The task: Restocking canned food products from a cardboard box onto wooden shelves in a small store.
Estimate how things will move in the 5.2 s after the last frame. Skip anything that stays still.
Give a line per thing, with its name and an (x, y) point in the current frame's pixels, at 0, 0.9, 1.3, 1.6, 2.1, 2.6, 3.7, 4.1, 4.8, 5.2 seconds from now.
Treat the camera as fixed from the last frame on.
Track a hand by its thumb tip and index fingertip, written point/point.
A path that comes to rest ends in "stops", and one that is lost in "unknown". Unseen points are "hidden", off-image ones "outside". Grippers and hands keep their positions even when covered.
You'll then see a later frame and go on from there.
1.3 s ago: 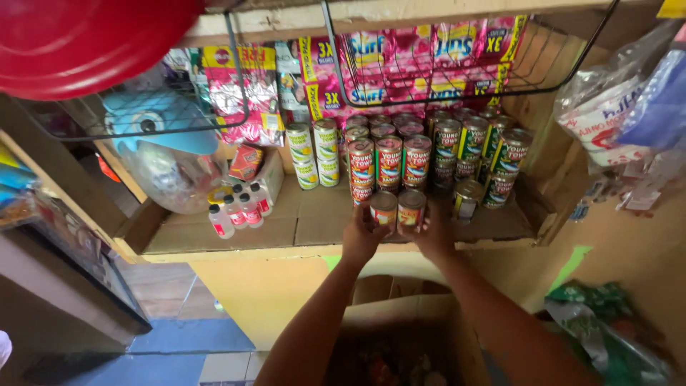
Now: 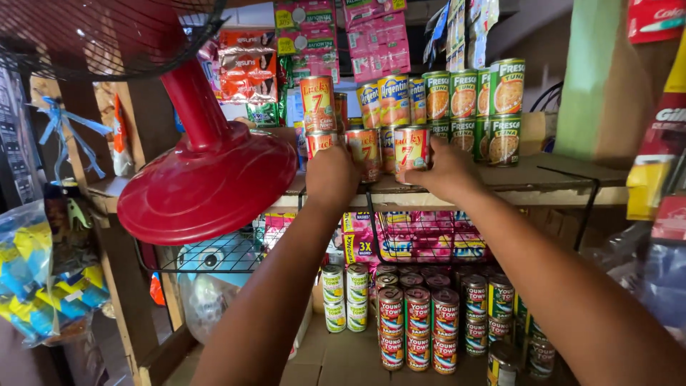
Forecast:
orange Lucky 7 can: (412, 154) (358, 102) (354, 100) (356, 102) hidden hidden hidden hidden hidden hidden
left hand: (365, 164)/(343, 156) (365, 171)/(363, 175) (364, 170)/(362, 175) (366, 169)/(362, 174) (361, 241)/(365, 234) outside outside outside outside outside
right hand: (404, 176)/(419, 150) (348, 125)/(367, 93) (347, 126)/(358, 106) (351, 131)/(370, 100) (454, 264)/(460, 237) outside outside outside outside outside

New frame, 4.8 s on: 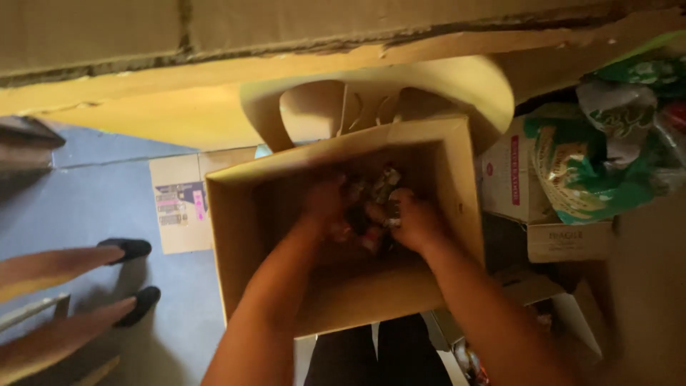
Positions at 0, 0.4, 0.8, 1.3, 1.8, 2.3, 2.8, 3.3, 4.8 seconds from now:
green Fresca tuna can: hidden hidden (349, 294) outside hidden hidden hidden hidden hidden
green Fresca tuna can: (390, 212) (392, 210) (406, 295) outside hidden hidden hidden hidden hidden
left hand: (356, 212)/(350, 189) (353, 215)/(346, 187) (345, 294)/(336, 250) outside/(462, 328) unknown
right hand: (394, 229)/(395, 195) (374, 228)/(402, 195) (399, 270)/(404, 233) outside/(513, 297) unknown

